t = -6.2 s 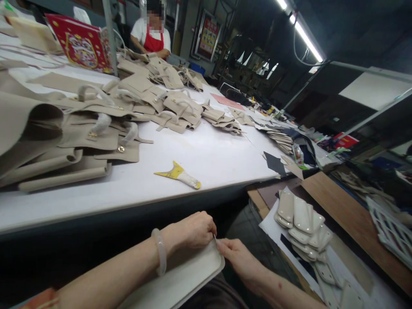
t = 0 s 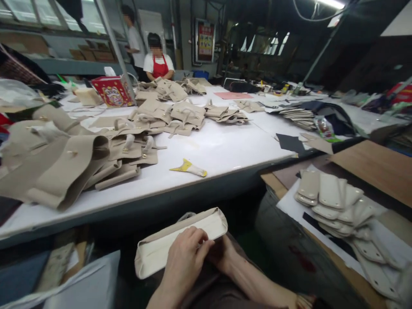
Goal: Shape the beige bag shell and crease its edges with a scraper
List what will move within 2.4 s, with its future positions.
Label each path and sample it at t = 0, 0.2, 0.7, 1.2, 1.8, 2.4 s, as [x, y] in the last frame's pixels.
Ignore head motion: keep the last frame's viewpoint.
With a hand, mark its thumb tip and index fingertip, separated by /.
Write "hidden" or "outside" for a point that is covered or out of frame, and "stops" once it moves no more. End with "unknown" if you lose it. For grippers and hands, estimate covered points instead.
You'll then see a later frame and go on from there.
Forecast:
left hand: [209, 240]/[206, 247] [211, 236]/[208, 245] [208, 231]/[206, 242] [209, 234]/[209, 242] [206, 239]/[206, 244] [178, 255]/[179, 262]

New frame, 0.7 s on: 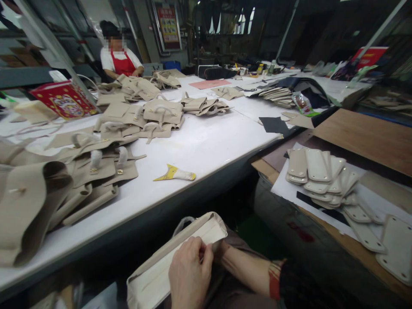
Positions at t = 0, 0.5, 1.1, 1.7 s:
left hand: [205, 245]/[204, 258] [206, 248]/[208, 257] [204, 255]/[204, 260] [174, 286]/[177, 294]

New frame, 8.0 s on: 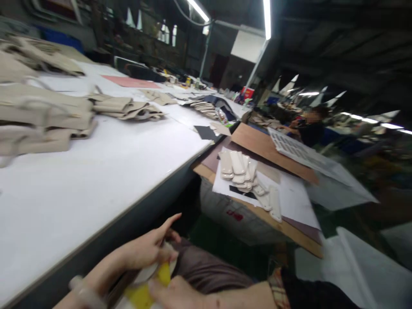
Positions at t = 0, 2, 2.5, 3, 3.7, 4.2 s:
beige bag shell: [148, 282] hidden hidden [164, 264] outside [139, 307]
yellow scraper with white handle: [153, 290] hidden hidden [195, 230] [166, 235] [166, 232]

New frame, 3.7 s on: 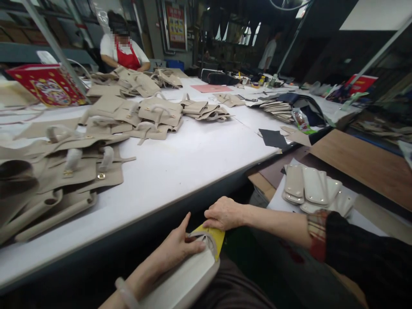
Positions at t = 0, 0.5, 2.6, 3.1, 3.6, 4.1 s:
beige bag shell: [180, 283] [185, 283] [165, 303] [162, 300] [159, 297] outside
yellow scraper with white handle: [214, 233] [215, 231] [151, 277] outside outside outside
left hand: [204, 243]/[189, 214] [205, 242]/[207, 226] [119, 291]/[137, 282] unknown
right hand: [203, 226]/[212, 221] [198, 226]/[211, 220] [129, 269]/[150, 267] outside outside outside

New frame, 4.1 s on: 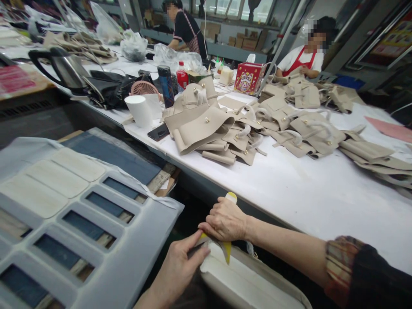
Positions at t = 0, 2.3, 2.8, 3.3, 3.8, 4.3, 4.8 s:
beige bag shell: [251, 282] hidden hidden [254, 290] [263, 298] [271, 298] [269, 304]
yellow scraper with white handle: [222, 235] outside outside outside outside [224, 307] outside
right hand: [200, 225]/[214, 226] [197, 302]/[183, 289] [209, 290]/[187, 273] [210, 295]/[187, 284] [213, 286]/[191, 296] [227, 286]/[198, 295] outside

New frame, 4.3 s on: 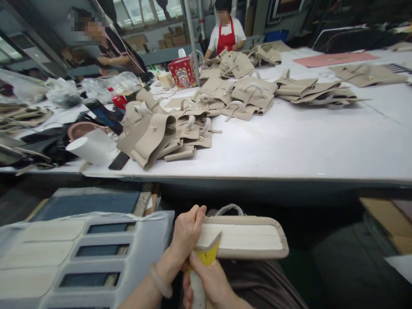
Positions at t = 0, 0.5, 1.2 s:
beige bag shell: [239, 238] [237, 243] [226, 239]
yellow scraper with white handle: [202, 264] [200, 278] [271, 153]
left hand: [203, 207]/[203, 221] [205, 205]/[200, 219] [191, 238]/[188, 218]
right hand: [193, 249]/[183, 269] [197, 267]/[186, 281] [273, 160]/[272, 154]

